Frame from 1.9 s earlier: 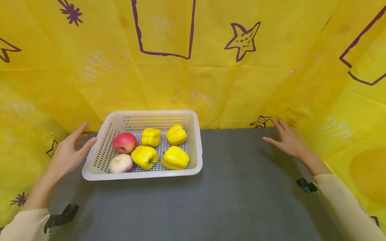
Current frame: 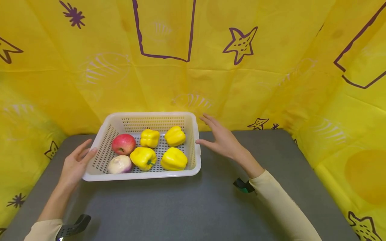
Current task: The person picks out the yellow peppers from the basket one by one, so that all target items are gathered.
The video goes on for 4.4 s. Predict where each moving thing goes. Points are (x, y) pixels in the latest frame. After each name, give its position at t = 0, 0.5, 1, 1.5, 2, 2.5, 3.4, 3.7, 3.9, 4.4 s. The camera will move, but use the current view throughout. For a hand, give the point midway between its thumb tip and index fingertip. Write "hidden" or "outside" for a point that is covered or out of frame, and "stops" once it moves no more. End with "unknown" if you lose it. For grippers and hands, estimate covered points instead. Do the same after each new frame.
yellow bell pepper: (174, 159) (174, 159) (174, 159) (172, 161) (172, 161) (170, 155) (176, 143) (179, 140) (182, 137) (194, 130)
right hand: (196, 130) (179, 132) (161, 145) (158, 154) (160, 155) (162, 152) (174, 144) (177, 141) (180, 137) (192, 130)

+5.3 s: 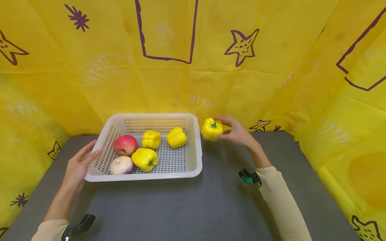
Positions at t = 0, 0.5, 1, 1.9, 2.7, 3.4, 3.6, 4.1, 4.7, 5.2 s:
yellow bell pepper: (212, 129) (214, 134) (215, 137) stops
right hand: (212, 129) (214, 133) (214, 136) (215, 135) (202, 127) (182, 133) (177, 135) (176, 134) (172, 134) (169, 139)

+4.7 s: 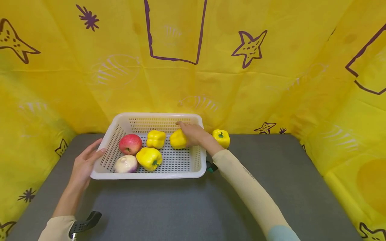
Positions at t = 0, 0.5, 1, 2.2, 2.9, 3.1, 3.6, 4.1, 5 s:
yellow bell pepper: (179, 139) (178, 141) (178, 141) (191, 133) (218, 125) (226, 125) (239, 128) (245, 134) (243, 140)
right hand: (177, 134) (173, 140) (172, 141) (186, 134) (213, 125) (221, 125) (236, 127) (242, 134) (241, 139)

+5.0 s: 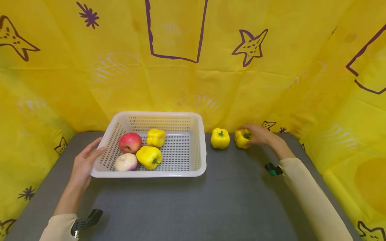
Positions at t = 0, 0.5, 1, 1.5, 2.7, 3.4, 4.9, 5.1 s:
right hand: (241, 138) (240, 131) (232, 116) (217, 114) (178, 125) (151, 149) (145, 151) (143, 151)

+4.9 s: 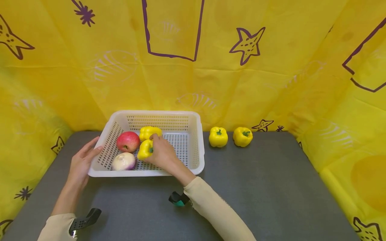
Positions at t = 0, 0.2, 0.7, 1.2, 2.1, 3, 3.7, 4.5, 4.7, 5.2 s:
yellow bell pepper: (147, 150) (146, 151) (152, 149) (156, 146) (172, 137) (196, 130) (210, 127) (242, 127) (253, 126) (268, 129)
right hand: (142, 150) (141, 151) (146, 149) (150, 145) (167, 138) (191, 130) (206, 127) (240, 127) (251, 126) (267, 128)

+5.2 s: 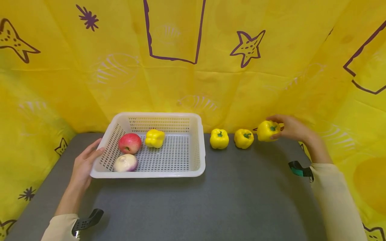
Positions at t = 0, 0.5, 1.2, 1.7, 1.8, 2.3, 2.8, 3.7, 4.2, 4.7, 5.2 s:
yellow bell pepper: (268, 131) (267, 137) stops
right hand: (267, 129) (266, 135) (265, 136) (267, 132) (268, 131) (259, 125) (240, 121) (208, 115) (187, 116) (171, 119) (162, 124)

